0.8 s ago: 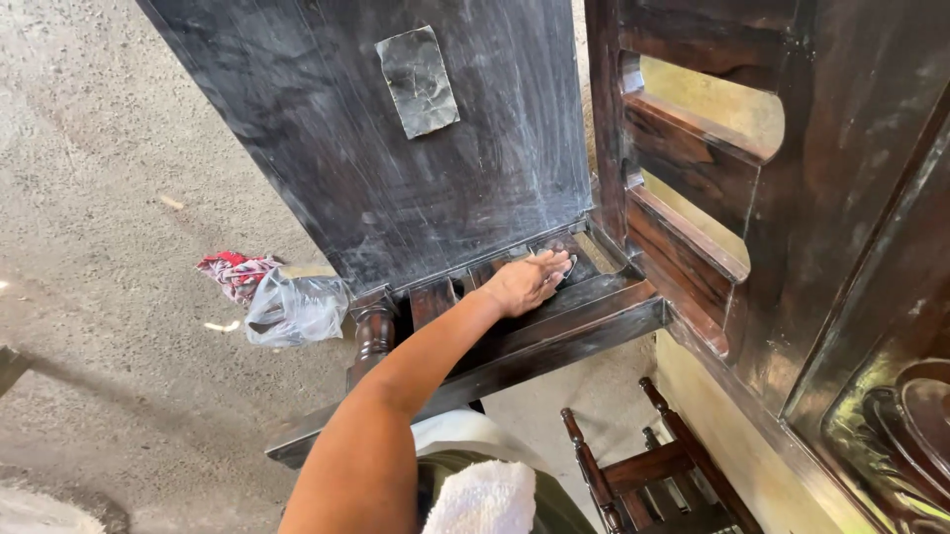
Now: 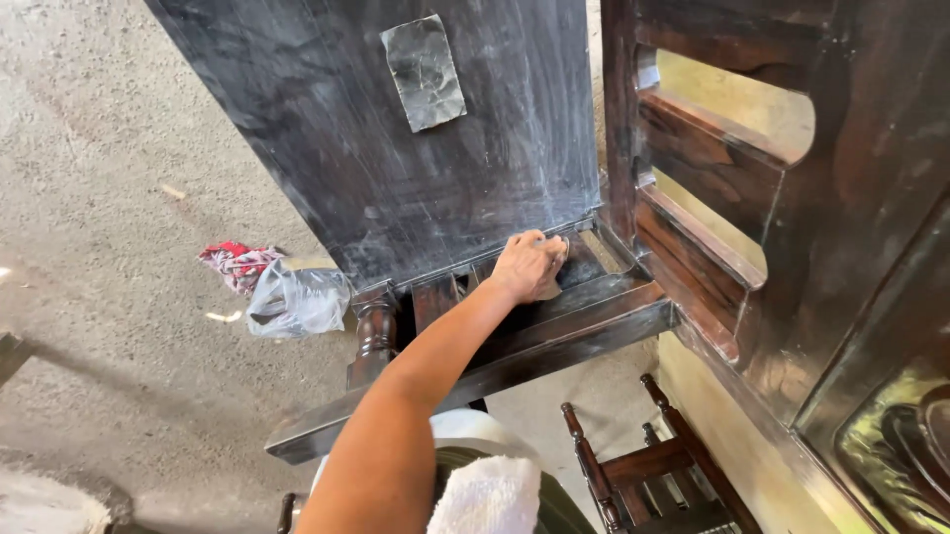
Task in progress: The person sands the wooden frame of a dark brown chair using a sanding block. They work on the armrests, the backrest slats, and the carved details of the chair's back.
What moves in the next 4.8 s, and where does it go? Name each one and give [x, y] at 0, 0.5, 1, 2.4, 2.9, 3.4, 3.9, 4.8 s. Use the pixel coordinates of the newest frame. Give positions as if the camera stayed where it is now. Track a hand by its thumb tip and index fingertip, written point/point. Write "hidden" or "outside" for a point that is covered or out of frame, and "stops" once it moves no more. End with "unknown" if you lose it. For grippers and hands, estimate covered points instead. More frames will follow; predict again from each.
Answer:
small gray sanding block: [546, 282] [545, 279] [490, 272] [473, 280] [472, 276] [467, 301] [471, 320] [382, 404]
left hand: [557, 265]/[564, 252] [567, 252]/[565, 248] [459, 262]/[474, 255] [244, 410]/[244, 413] [234, 417]/[236, 419] [235, 420]/[235, 422] [234, 419]/[236, 422] [226, 421]/[228, 422]

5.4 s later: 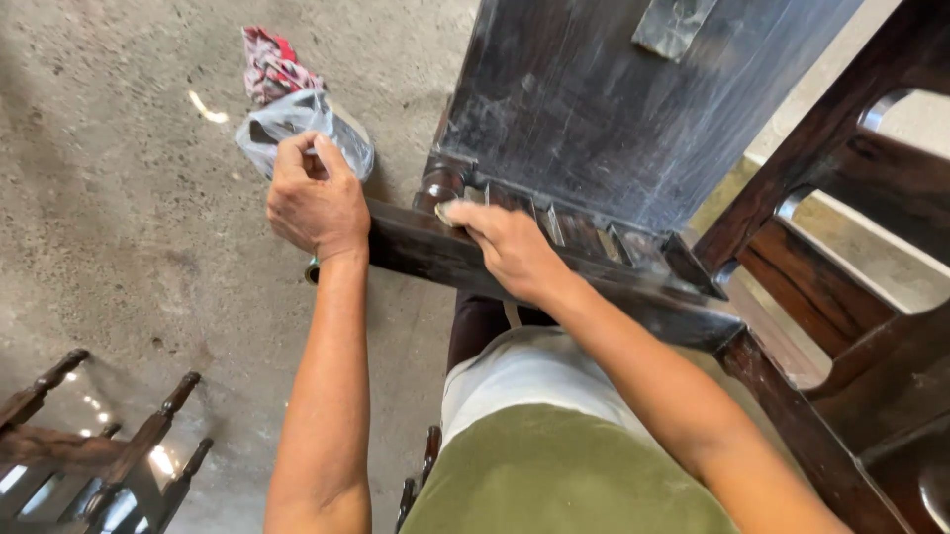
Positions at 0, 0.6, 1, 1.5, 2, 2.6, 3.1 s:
small gray sanding block: [450, 215] [453, 197] [462, 209] [467, 196] [460, 213] [468, 201] [473, 205]
right hand: [470, 230]/[450, 213] [468, 217]/[450, 205] [473, 219]/[461, 207] [477, 216]/[464, 203] [476, 226]/[459, 208] [475, 217]/[466, 196] [488, 213]/[472, 192]

